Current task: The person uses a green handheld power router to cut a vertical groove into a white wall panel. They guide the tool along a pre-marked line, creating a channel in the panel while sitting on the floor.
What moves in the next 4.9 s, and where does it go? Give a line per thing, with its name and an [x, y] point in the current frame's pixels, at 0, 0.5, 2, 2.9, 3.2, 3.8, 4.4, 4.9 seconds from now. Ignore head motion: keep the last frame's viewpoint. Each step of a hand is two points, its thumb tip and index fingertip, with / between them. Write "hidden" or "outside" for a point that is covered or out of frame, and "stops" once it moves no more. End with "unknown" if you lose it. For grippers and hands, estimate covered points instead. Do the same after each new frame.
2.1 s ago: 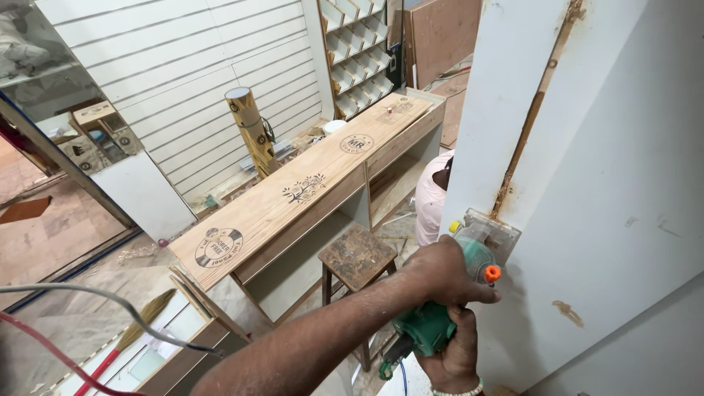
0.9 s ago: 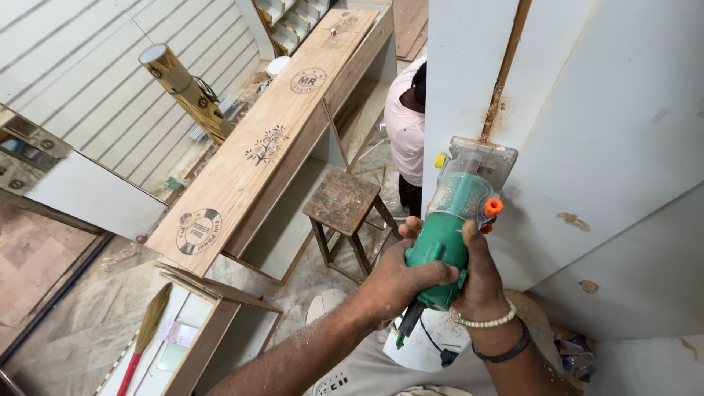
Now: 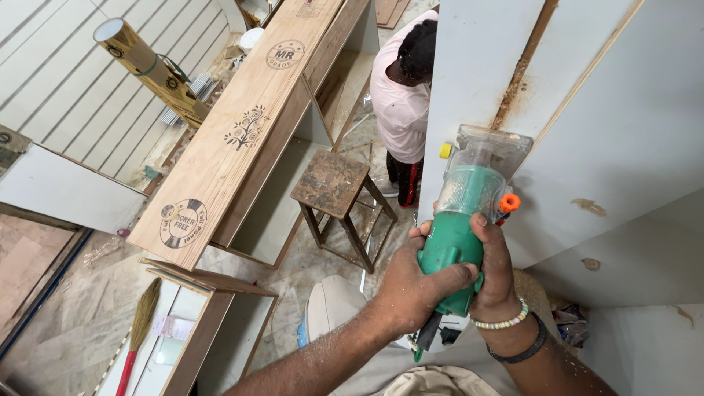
green handheld power router: [458, 230] [455, 229] [471, 220] [467, 227] [466, 228] [465, 231] [465, 237] [462, 241]
left hand: [467, 275]/[455, 258] [468, 273]/[451, 253] [482, 263]/[463, 250] [478, 269]/[464, 259] [477, 270]/[462, 258] [478, 272]/[458, 255] [477, 276]/[457, 262] [474, 278]/[458, 265]
right hand: [482, 216]/[438, 209] [482, 217]/[438, 208] [496, 208]/[451, 204] [492, 216]/[442, 224] [491, 219]/[441, 227] [490, 222]/[446, 224] [489, 228]/[449, 220] [485, 232]/[447, 225]

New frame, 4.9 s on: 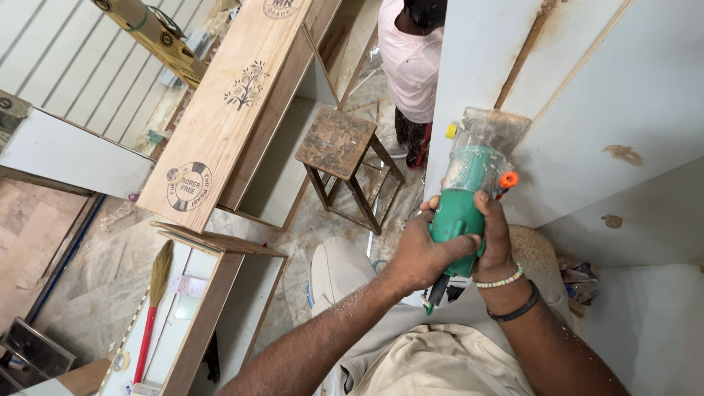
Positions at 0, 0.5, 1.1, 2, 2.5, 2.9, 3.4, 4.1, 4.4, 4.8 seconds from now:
green handheld power router: [461, 204] [459, 203] [458, 205] [474, 191] [477, 185] [463, 200] [458, 202] [460, 204] [471, 214] [464, 227]
left hand: [473, 243]/[457, 228] [468, 243]/[453, 227] [471, 245]/[453, 230] [486, 235]/[465, 218] [489, 233]/[470, 213] [475, 241]/[459, 230] [468, 240]/[456, 228] [471, 220]/[458, 211] [467, 205]/[475, 228] [471, 217]/[465, 232]
right hand: [486, 194]/[446, 187] [480, 195]/[442, 188] [481, 198]/[444, 188] [497, 184]/[456, 176] [503, 174]/[457, 171] [488, 191]/[446, 189] [479, 195]/[443, 188] [475, 190]/[450, 189] [484, 206]/[459, 202] [484, 211]/[456, 207]

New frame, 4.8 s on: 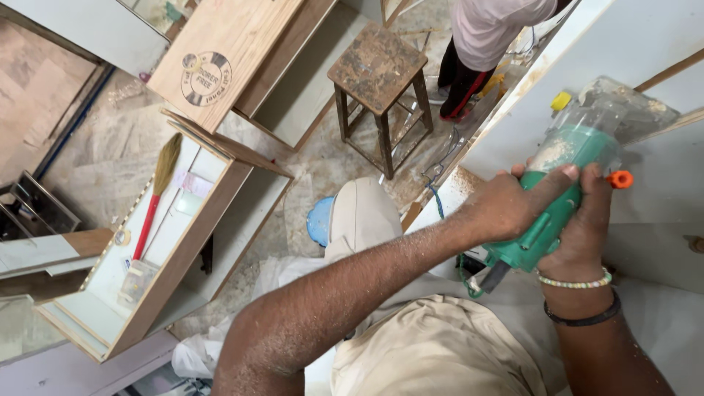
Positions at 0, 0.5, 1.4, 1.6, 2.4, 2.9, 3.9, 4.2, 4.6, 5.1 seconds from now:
green handheld power router: [550, 181] [544, 182] [542, 184] [535, 181] [530, 182] [526, 182] [527, 186] [520, 183] [519, 177] [519, 177]
left hand: [571, 171]/[536, 188] [565, 171]/[543, 191] [553, 177]/[522, 198] [550, 178]/[527, 189] [540, 171]/[508, 193] [539, 173]/[508, 198] [542, 186]/[520, 189] [530, 171]/[506, 189] [529, 164]/[506, 181] [526, 164]/[500, 181]
right hand: [600, 167]/[547, 156] [595, 168]/[549, 155] [587, 171]/[542, 158] [580, 169]/[538, 156] [567, 167]/[522, 161] [565, 169]/[521, 163] [568, 177]/[526, 167] [550, 169]/[517, 162] [543, 163]/[513, 159] [543, 162]/[505, 157]

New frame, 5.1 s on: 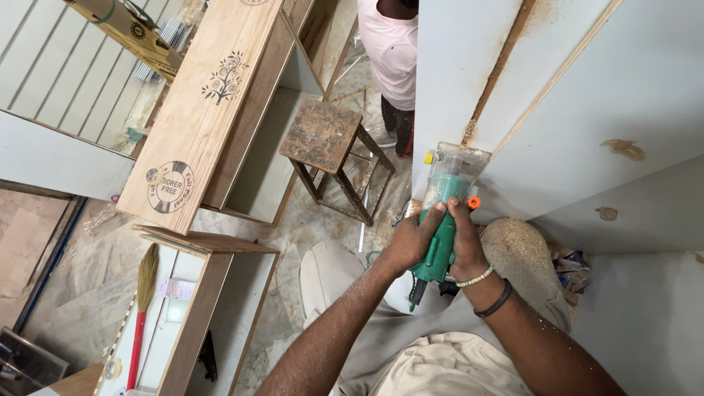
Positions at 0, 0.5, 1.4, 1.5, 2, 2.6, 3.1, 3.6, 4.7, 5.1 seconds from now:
green handheld power router: [442, 216] [440, 219] [438, 224] [437, 225] [437, 226] [437, 228] stops
left hand: [440, 205]/[434, 222] [440, 208]/[436, 226] [437, 214]/[432, 231] [436, 215]/[432, 231] [436, 217]/[429, 231] [436, 220]/[431, 232] [436, 221]/[427, 234] [437, 223]/[432, 237] stops
right hand: [454, 199]/[428, 201] [454, 203]/[426, 208] [452, 208]/[424, 212] [452, 208]/[423, 214] [451, 211]/[423, 215] [450, 213]/[419, 220] [450, 216]/[424, 220] stops

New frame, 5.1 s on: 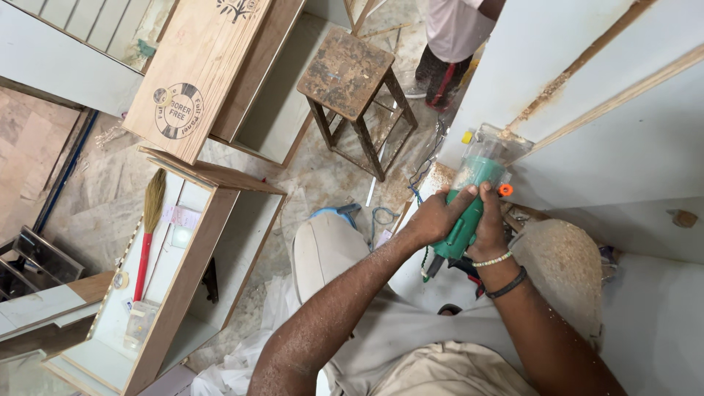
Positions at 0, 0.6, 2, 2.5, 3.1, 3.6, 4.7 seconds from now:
left hand: [472, 188]/[457, 201] [471, 193]/[453, 206] [466, 194]/[444, 207] [466, 197]/[444, 209] [468, 199]/[450, 206] [468, 198]/[446, 202] [472, 195]/[460, 208]

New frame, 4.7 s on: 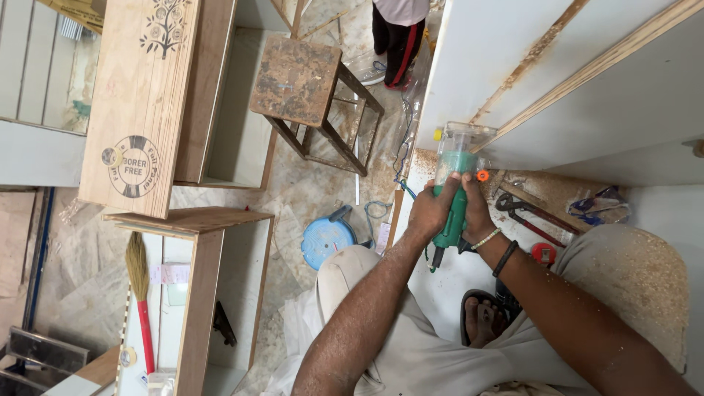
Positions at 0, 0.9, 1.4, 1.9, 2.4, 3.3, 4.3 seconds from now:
left hand: [456, 176]/[446, 191] [460, 177]/[443, 192] [464, 173]/[435, 192] [464, 175]/[433, 191] [464, 174]/[432, 188] [460, 171]/[434, 183] [458, 170]/[427, 186]

